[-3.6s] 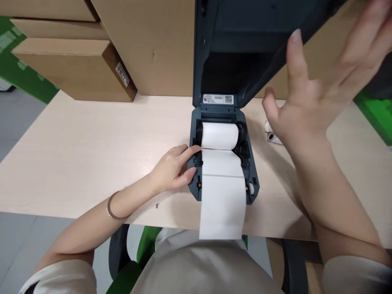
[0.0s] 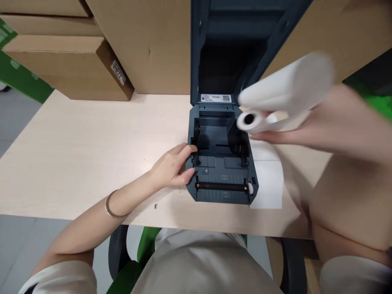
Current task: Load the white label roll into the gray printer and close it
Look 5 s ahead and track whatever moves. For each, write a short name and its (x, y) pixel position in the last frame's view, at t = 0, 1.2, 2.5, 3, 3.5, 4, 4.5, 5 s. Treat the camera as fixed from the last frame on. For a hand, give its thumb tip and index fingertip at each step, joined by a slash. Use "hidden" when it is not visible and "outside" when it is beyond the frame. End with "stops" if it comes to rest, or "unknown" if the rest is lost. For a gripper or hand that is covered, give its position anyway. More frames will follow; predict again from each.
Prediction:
small white paper roll: (257, 122) (215, 143) stops
gray label printer with hinged lid: (220, 116) (220, 116) (220, 116) (224, 135) (226, 148) (226, 149) (224, 135) (220, 117)
left hand: (196, 170)/(198, 154) (196, 169)/(201, 152) (209, 211)/(226, 231) (207, 206)/(218, 199) (207, 209)/(223, 202) (207, 207)/(224, 208) (212, 217)/(224, 225) (207, 212)/(215, 162)
right hand: (247, 136)/(257, 125) (236, 194)/(230, 196) unknown

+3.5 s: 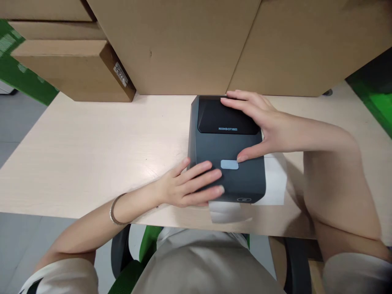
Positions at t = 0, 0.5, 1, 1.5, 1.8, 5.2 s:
gray label printer with hinged lid: (227, 147) (227, 148) (225, 134) (221, 116) stops
left hand: (208, 208)/(225, 201) (208, 206)/(225, 206) (214, 216)/(226, 223) (208, 211)/(216, 161) (201, 194)/(216, 160) (201, 187)/(204, 151)
right hand: (233, 156)/(220, 101) (238, 177)/(222, 119) unknown

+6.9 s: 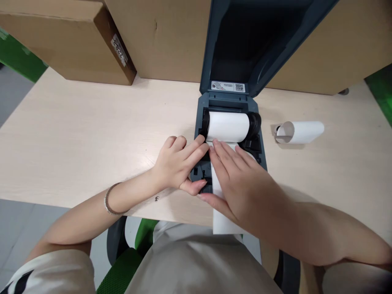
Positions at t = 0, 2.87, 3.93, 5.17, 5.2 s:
gray label printer with hinged lid: (230, 106) (250, 140) (236, 139) (232, 107) (232, 106)
right hand: (198, 191)/(209, 149) (253, 174)/(234, 94) (237, 191)/(212, 149) unknown

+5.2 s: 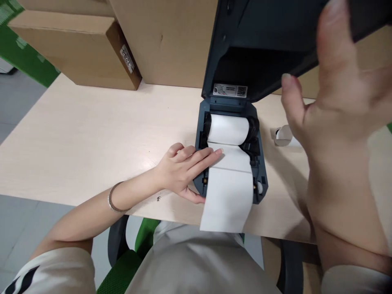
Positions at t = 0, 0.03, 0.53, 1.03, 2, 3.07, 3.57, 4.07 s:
large white label roll: (228, 130) (228, 130) (228, 130) (228, 129) hidden (273, 131) stops
small white paper roll: (285, 137) (285, 137) (285, 137) (285, 137) (285, 137) (300, 143) (301, 142) hidden
left hand: (210, 208)/(227, 152) (211, 207)/(227, 151) (208, 208)/(219, 157) (206, 208)/(223, 147) (206, 208)/(218, 143) stops

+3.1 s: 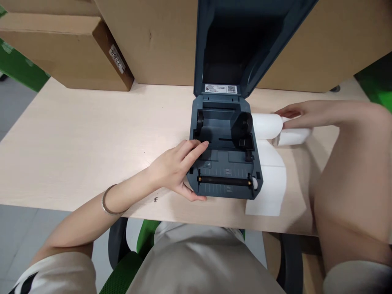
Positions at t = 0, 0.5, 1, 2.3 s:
small white paper roll: (293, 136) (282, 134) hidden (213, 139)

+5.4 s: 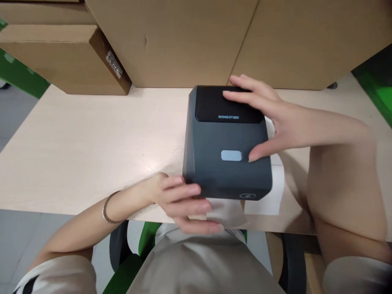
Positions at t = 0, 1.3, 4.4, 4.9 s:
gray label printer with hinged lid: (228, 142) hidden (219, 111) (219, 111)

